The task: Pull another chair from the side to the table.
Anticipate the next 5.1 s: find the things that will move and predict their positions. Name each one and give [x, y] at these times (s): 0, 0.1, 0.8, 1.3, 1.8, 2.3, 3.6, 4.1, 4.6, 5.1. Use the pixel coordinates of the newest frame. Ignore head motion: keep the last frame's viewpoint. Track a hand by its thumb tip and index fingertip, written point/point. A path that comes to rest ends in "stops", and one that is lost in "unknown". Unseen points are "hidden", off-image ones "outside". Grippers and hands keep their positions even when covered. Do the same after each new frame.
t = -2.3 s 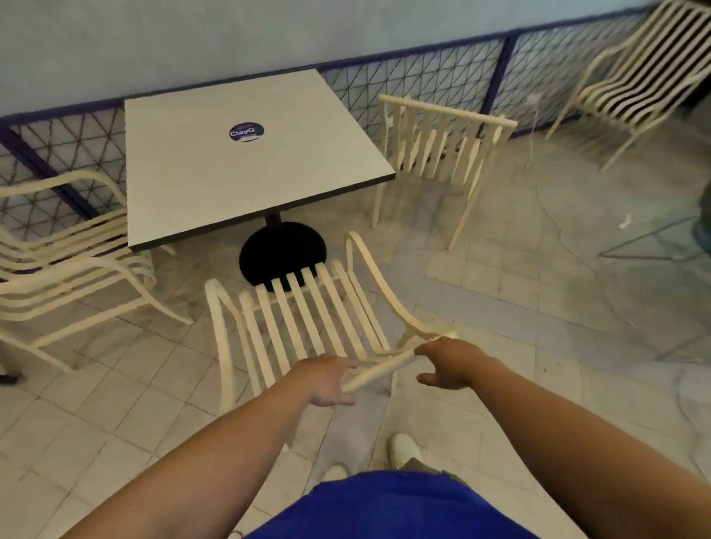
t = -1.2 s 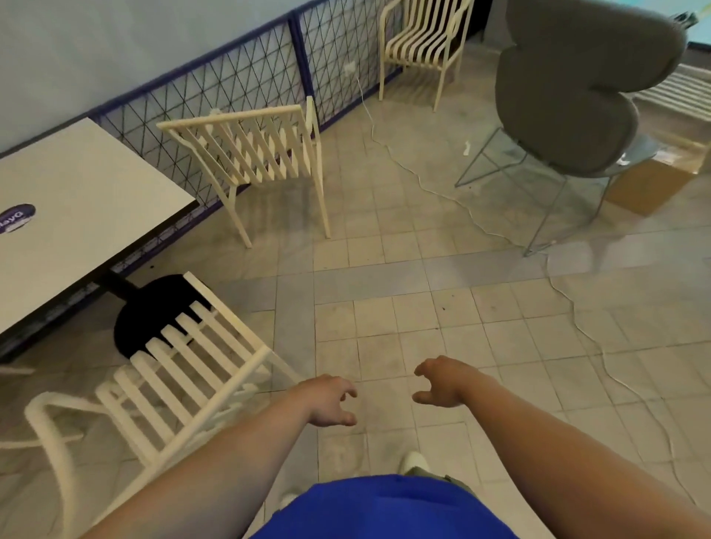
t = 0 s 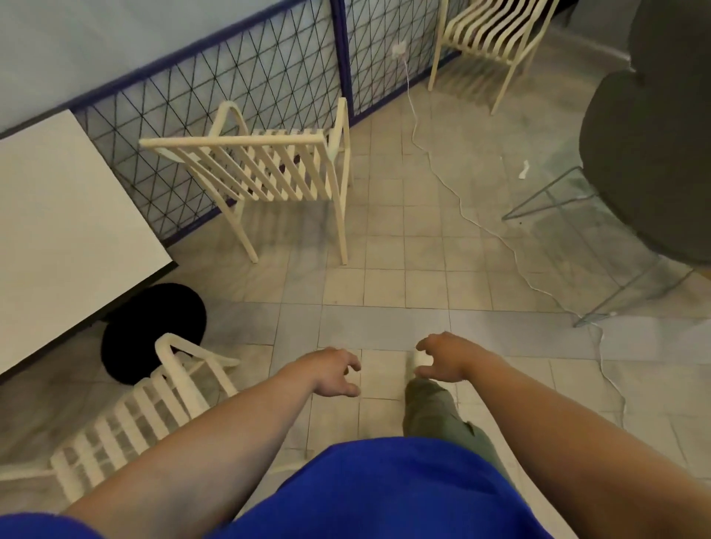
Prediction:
cream slatted armchair: [270, 176] [270, 176] [270, 176] [283, 163] [285, 178] [286, 179] [305, 193] stops
left hand: [360, 390]/[359, 365] [361, 366]/[357, 343] [305, 225]/[292, 226] [211, 131]/[204, 135] [208, 137]/[206, 152] [208, 129]/[211, 152] [298, 143]/[286, 175] [300, 155]/[288, 183] [304, 168]/[290, 183] [312, 152]/[293, 180]
right hand: [415, 369]/[418, 343] [412, 340]/[413, 316] [350, 182]/[351, 174] [260, 122]/[273, 124] [248, 135]/[268, 150] [246, 133]/[262, 152] [329, 117]/[332, 142] [329, 121]/[331, 143] [343, 135]/[344, 143] [345, 120]/[351, 139]

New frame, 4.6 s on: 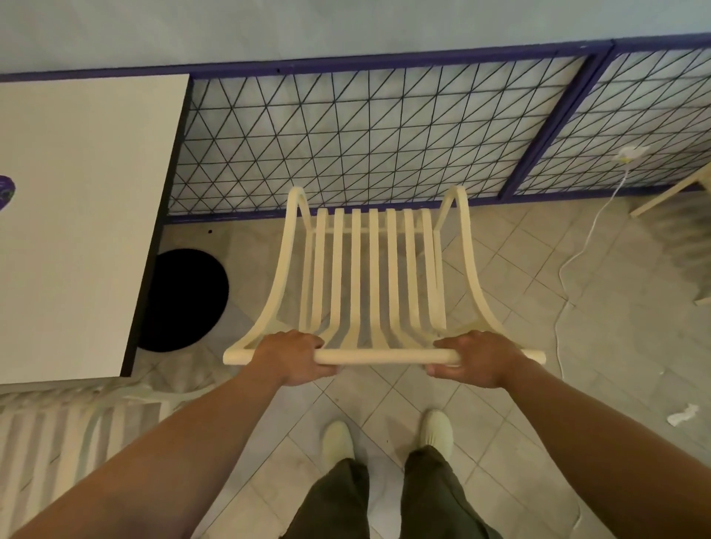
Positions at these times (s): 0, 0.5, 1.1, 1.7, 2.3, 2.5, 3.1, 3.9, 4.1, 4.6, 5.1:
cream slatted armchair: [375, 292] [390, 293] [408, 294] [425, 289] [401, 299] [403, 294] [434, 284] [438, 275] [428, 279] [426, 278] [446, 250]
left hand: [342, 369]/[318, 362] [360, 373]/[330, 350] [394, 378]/[355, 368] [417, 373]/[378, 375] [400, 380]/[372, 378] [401, 379]/[370, 378] [433, 375]/[394, 367] [470, 356]/[423, 365] [464, 358]/[425, 370] [445, 345]/[422, 364] [451, 344]/[434, 347]
right hand: [425, 368]/[431, 347] [439, 365]/[445, 346] [472, 355]/[467, 334] [496, 340]/[480, 325] [488, 345]/[475, 317] [489, 340]/[475, 320] [514, 315]/[489, 304] [518, 291]/[496, 284] [518, 304]/[496, 286] [504, 275]/[497, 279] [511, 245]/[516, 250]

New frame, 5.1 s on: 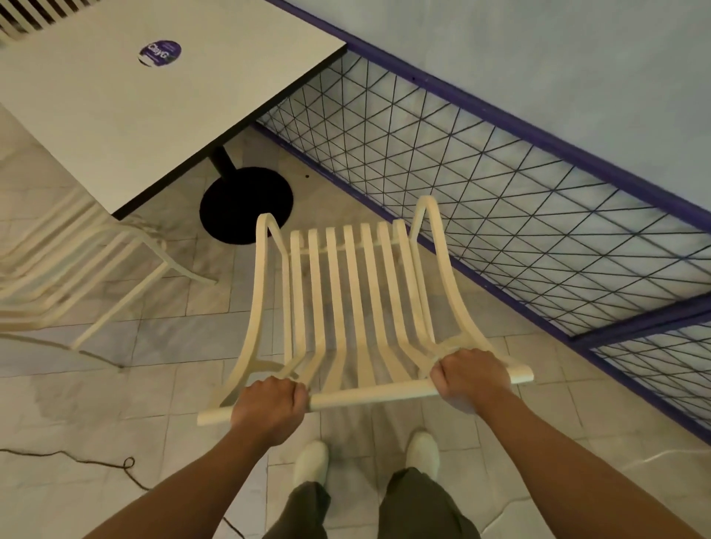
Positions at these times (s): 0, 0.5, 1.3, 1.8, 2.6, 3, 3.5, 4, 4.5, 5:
cream slatted armchair: [359, 316] [374, 302] [363, 296] [381, 280] [395, 228] [392, 232] [407, 201] [390, 195] [379, 192] [358, 172]
left hand: [303, 394]/[298, 385] [343, 386]/[335, 380] [379, 358]/[356, 379] [399, 344]/[376, 368] [427, 274]/[401, 303] [422, 309]/[402, 295] [449, 263]/[402, 286] [433, 251]/[403, 270] [411, 253]/[393, 263] [382, 228]/[364, 238]
right hand: [434, 367]/[443, 377] [464, 322]/[483, 336] [450, 310]/[458, 320] [466, 293]/[481, 304] [466, 216]/[474, 227] [492, 234]/[467, 226] [497, 211]/[481, 213] [474, 201]/[470, 196] [470, 185]/[452, 190] [439, 164]/[427, 170]

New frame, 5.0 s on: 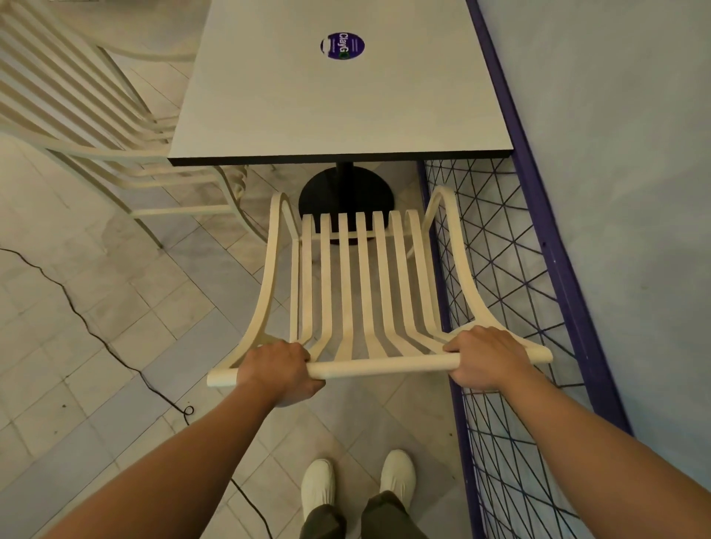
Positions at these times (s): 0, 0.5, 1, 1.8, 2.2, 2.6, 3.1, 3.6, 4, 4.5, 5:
cream slatted armchair: [364, 297] [366, 283] [375, 267] [378, 246] [383, 245] [386, 262] [386, 280] [385, 272] [386, 256] stops
left hand: [322, 377]/[308, 364] [321, 358]/[315, 347] [329, 335]/[321, 328] [340, 310]/[331, 305] [316, 319]/[330, 301] [319, 340]/[334, 323] [354, 361]/[335, 348] [366, 348]/[334, 344] [367, 323]/[338, 320] [325, 334]/[342, 317] [330, 336]/[346, 317]
right hand: [454, 371]/[442, 358] [452, 353]/[443, 341] [460, 329]/[447, 318] [466, 304]/[451, 294] [486, 304]/[447, 289] [491, 322]/[456, 311] [463, 356]/[457, 329] [459, 343]/[457, 325] [460, 318]/[454, 302] [492, 319]/[454, 296] [496, 317]/[458, 298]

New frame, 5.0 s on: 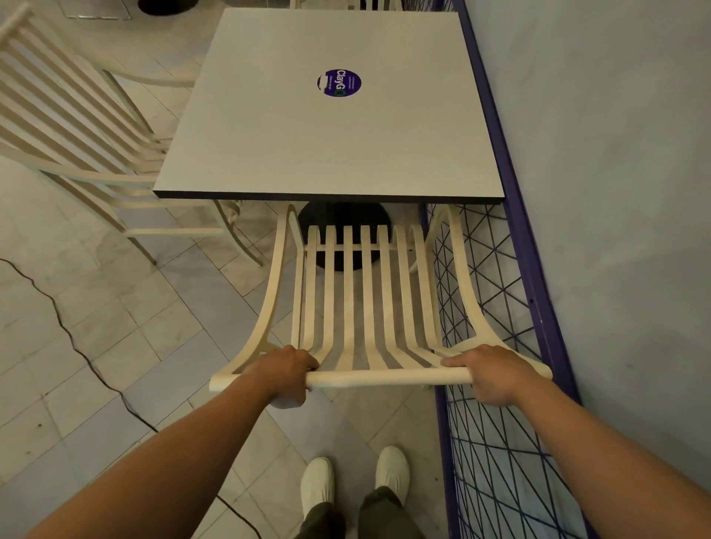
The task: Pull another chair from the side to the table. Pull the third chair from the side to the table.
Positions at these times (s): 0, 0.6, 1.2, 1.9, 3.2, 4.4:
cream slatted armchair: [367, 311] [369, 308] [371, 314] [372, 312] [371, 312] [387, 277]
left hand: [299, 392]/[320, 369] [332, 387]/[320, 363] [296, 394]/[320, 370] [299, 394]/[321, 370] [298, 393]/[319, 373] [218, 408]/[213, 376]
right hand: [475, 383]/[438, 356] [475, 385]/[440, 360] [478, 389]/[442, 359] [480, 386]/[444, 356] [477, 385]/[442, 357] [278, 376]/[284, 349]

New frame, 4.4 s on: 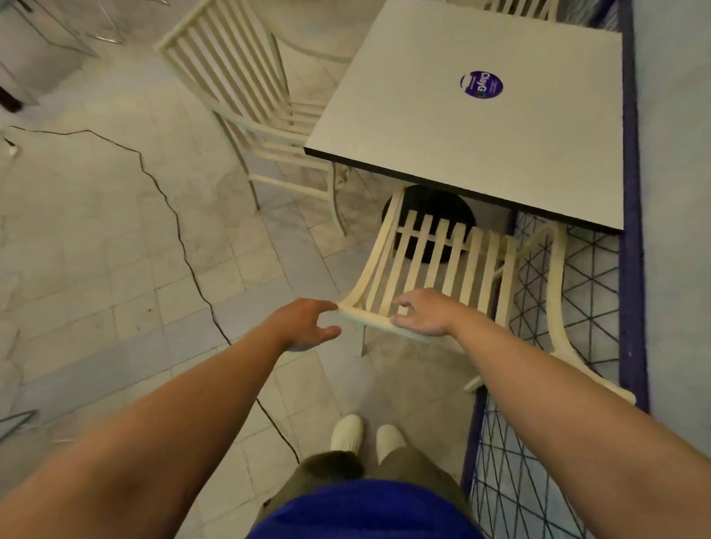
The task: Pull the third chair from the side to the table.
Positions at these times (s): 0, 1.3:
left hand: [339, 326]/[334, 303] [163, 172]/[166, 174]
right hand: [390, 317]/[392, 301] [194, 171]/[209, 167]

